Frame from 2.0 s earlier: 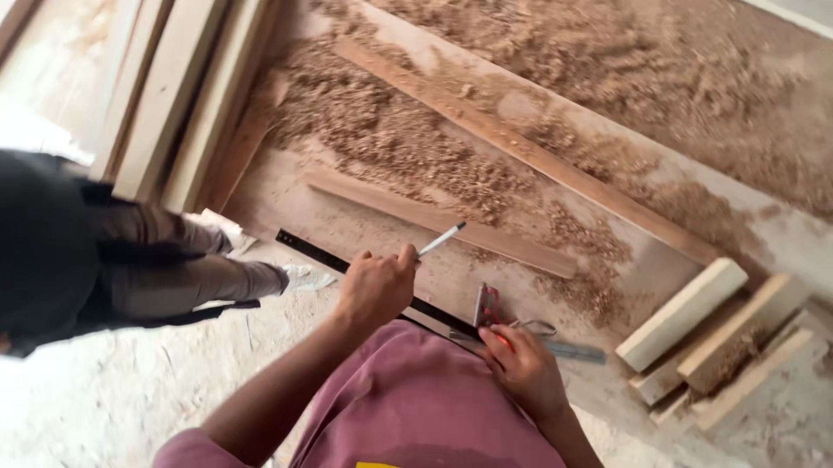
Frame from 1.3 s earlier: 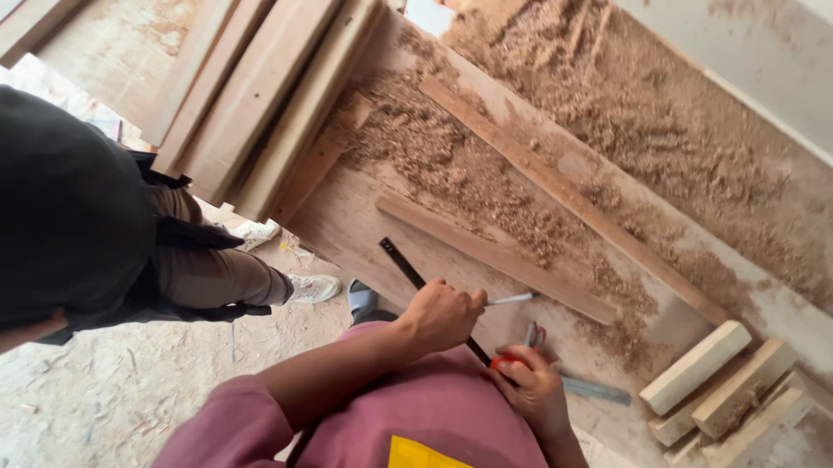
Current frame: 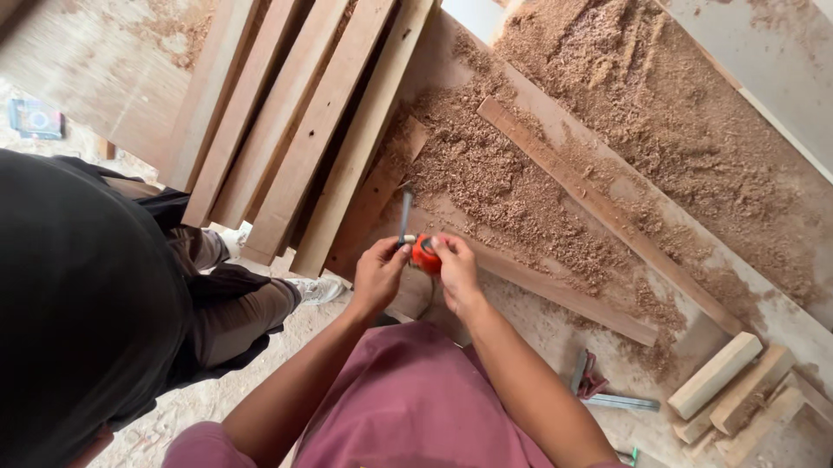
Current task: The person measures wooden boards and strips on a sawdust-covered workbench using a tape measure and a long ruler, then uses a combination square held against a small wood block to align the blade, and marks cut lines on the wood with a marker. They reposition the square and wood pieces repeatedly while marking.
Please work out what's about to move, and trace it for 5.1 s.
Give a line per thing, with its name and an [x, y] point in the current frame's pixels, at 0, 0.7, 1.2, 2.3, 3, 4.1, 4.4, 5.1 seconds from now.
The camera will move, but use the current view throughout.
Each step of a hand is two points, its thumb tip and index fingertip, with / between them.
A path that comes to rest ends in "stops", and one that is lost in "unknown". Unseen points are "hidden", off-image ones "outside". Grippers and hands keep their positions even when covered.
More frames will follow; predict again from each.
orange tape measure: [426, 254] [375, 279] stops
red combination square with steel blade: [599, 393] [598, 395] [587, 406] [612, 457] [587, 395] [567, 432] [526, 433] [552, 439]
short reddish wooden strip: [534, 283] [534, 283] [514, 293] [567, 371] [567, 371] [567, 371] [526, 376] [537, 390]
marker pen: [405, 216] hidden hidden outside [614, 444] [567, 437] [533, 424] [561, 421]
left hand: [412, 240]/[413, 232] [488, 302]/[513, 270] [473, 267]/[503, 258] [568, 447]/[550, 425] [605, 379]/[620, 377] [575, 427]/[565, 415] [550, 420]/[562, 398] [558, 422]/[584, 401]
right hand: [431, 225]/[427, 221] [603, 345]/[589, 363] [557, 388]/[543, 404] outside [590, 456]/[582, 444] [555, 434]/[547, 431] [521, 418]/[509, 421] [554, 419]/[546, 415]

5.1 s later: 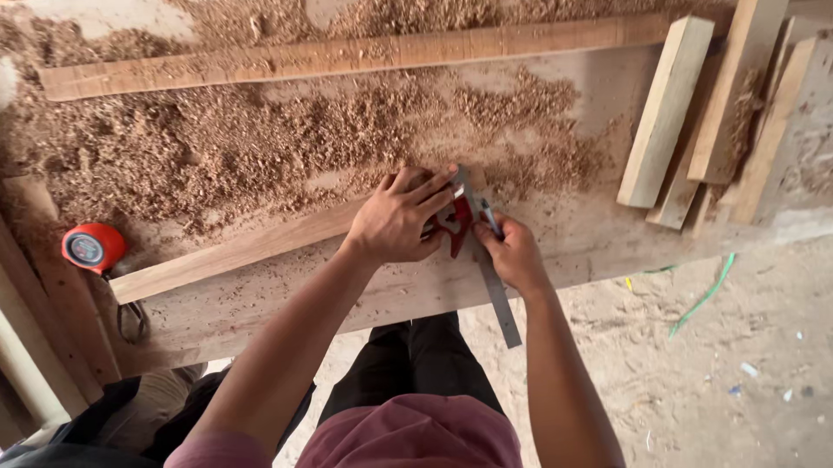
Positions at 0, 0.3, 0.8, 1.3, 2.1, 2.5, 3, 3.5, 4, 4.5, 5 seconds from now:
red combination square with steel blade: [482, 250] [491, 250] [492, 253] [503, 255] [508, 255] [504, 247] [507, 229] [509, 222] [502, 212] [460, 286] [340, 378]
short reddish wooden strip: [297, 231] [316, 235] [348, 229] [365, 229] [371, 235] [356, 246] [354, 246] [337, 236] [331, 237] [331, 237] [357, 176]
marker pen: [491, 220] [506, 214] [489, 214] [506, 218] [519, 218] [519, 214] [521, 192] [514, 177] hidden hidden hidden
left hand: [447, 231]/[462, 183] [457, 234]/[472, 186] [456, 240]/[470, 195] [467, 245]/[481, 201] [474, 245]/[488, 197] [471, 253]/[468, 189] [463, 244]/[457, 186] [461, 225]/[453, 171] [478, 223]/[430, 165] [433, 318]/[475, 340] [363, 423]/[370, 349]
right hand: [477, 226]/[475, 226] [487, 216]/[488, 207] [484, 221]/[485, 229] [498, 221]/[497, 233] [510, 223]/[506, 233] [504, 224]/[503, 227] [500, 202]/[507, 203] [494, 183]/[511, 199] [521, 213]/[513, 197] [503, 285]/[470, 255] [522, 143]/[535, 108]

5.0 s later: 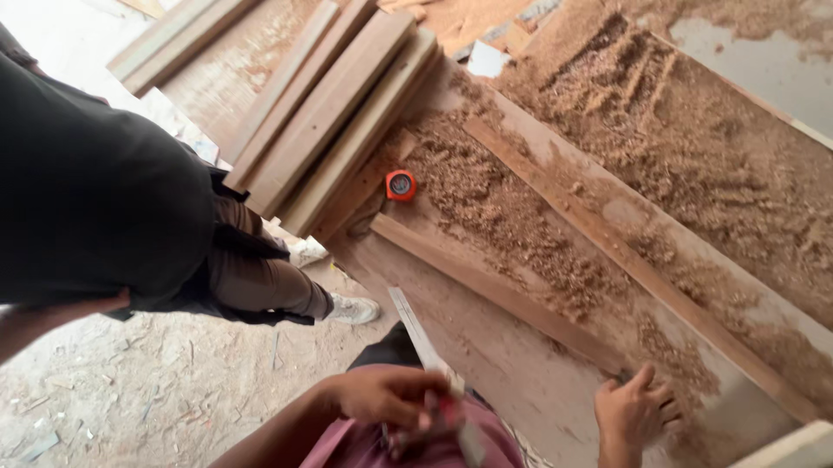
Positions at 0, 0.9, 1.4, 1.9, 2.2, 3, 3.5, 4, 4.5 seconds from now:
red combination square with steel blade: [436, 377] [466, 321] [532, 323] [611, 444] outside outside outside outside outside
short reddish wooden strip: [501, 294] [543, 293] [604, 353] [657, 438] outside outside outside outside [627, 463]
left hand: [429, 411]/[461, 383] [448, 330]/[453, 300] [628, 374]/[644, 325] outside outside outside outside outside outside
right hand: [620, 386]/[650, 376] [524, 305]/[542, 288] [603, 396]/[595, 354] outside/[705, 393] outside/[733, 435] outside/[688, 449] outside/[697, 467] outside/[679, 454] outside/[647, 436]

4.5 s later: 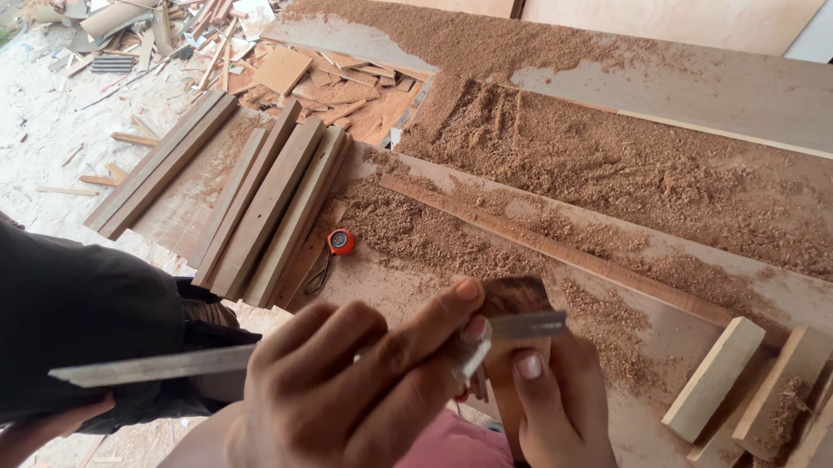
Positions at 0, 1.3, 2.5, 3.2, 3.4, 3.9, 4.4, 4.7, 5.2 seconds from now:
red combination square with steel blade: [319, 351] [357, 309] [357, 319] [366, 322] [369, 317] [369, 313] [362, 326] [364, 352] [355, 372]
short reddish wooden strip: [515, 364] [529, 336] [532, 351] [536, 357] [542, 351] [541, 351] [542, 361] [546, 378] [545, 393]
left hand: [449, 363]/[458, 332] [493, 321]/[483, 292] [477, 329]/[478, 311] [488, 331]/[489, 321] [492, 329]/[493, 315] [499, 324]/[500, 310] [496, 330]/[488, 332] [510, 360]/[494, 361] [507, 383]/[490, 385]
right hand: [528, 359]/[494, 322] [539, 324]/[502, 317] [549, 356]/[547, 324] [563, 348]/[530, 323] [556, 368]/[553, 336] [580, 335]/[530, 319] [581, 339]/[553, 321] [587, 358]/[558, 336] [584, 370]/[555, 347]

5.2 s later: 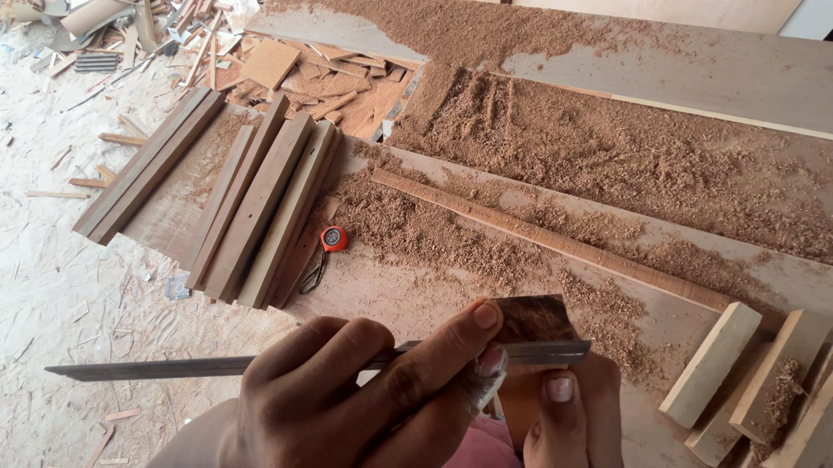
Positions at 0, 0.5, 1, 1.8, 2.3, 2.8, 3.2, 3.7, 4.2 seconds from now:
red combination square with steel blade: [325, 363] [320, 362] [316, 364] [319, 313] [382, 334] [365, 385] [376, 384] [315, 299] [232, 209]
short reddish wooden strip: [531, 377] [528, 375] [531, 376] [577, 331] [557, 297] [508, 326] [509, 333] [454, 302] [411, 266]
left hand: [480, 369]/[463, 371] [469, 372]/[456, 375] [463, 390]/[465, 357] [443, 310]/[426, 289] [440, 320]/[428, 287] [406, 369]/[401, 357] [416, 374]/[411, 362] [363, 293]/[352, 275] [296, 219]/[286, 189]
right hand: [568, 353]/[540, 331] [567, 366]/[541, 341] [564, 382]/[543, 359] [594, 323]/[577, 292] [703, 324]/[668, 285] [618, 350]/[599, 343] [522, 351]/[552, 339] [466, 329]/[486, 288] [405, 336]/[418, 325]

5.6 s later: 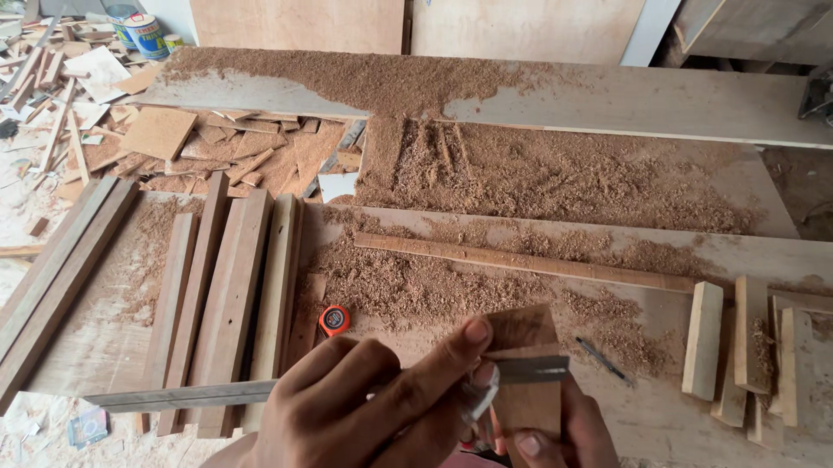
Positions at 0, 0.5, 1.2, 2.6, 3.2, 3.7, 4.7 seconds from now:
red combination square with steel blade: [338, 387] [338, 409] [338, 415] [351, 410] [356, 409] [351, 415] [350, 391]
short reddish wooden strip: [527, 390] [532, 409] [541, 413] [551, 414] [550, 414] [546, 413] [536, 403]
left hand: [461, 396]/[466, 383] [464, 428]/[471, 402] [484, 417]/[495, 404] [488, 433]/[491, 410] [487, 430]/[502, 399] [485, 430]/[501, 400] [469, 416]/[484, 378]
right hand: [521, 430]/[517, 364] [524, 442]/[521, 368] [539, 439]/[538, 376] [541, 455]/[530, 395] [540, 452]/[531, 394] [536, 451]/[526, 390] [522, 439]/[518, 383]

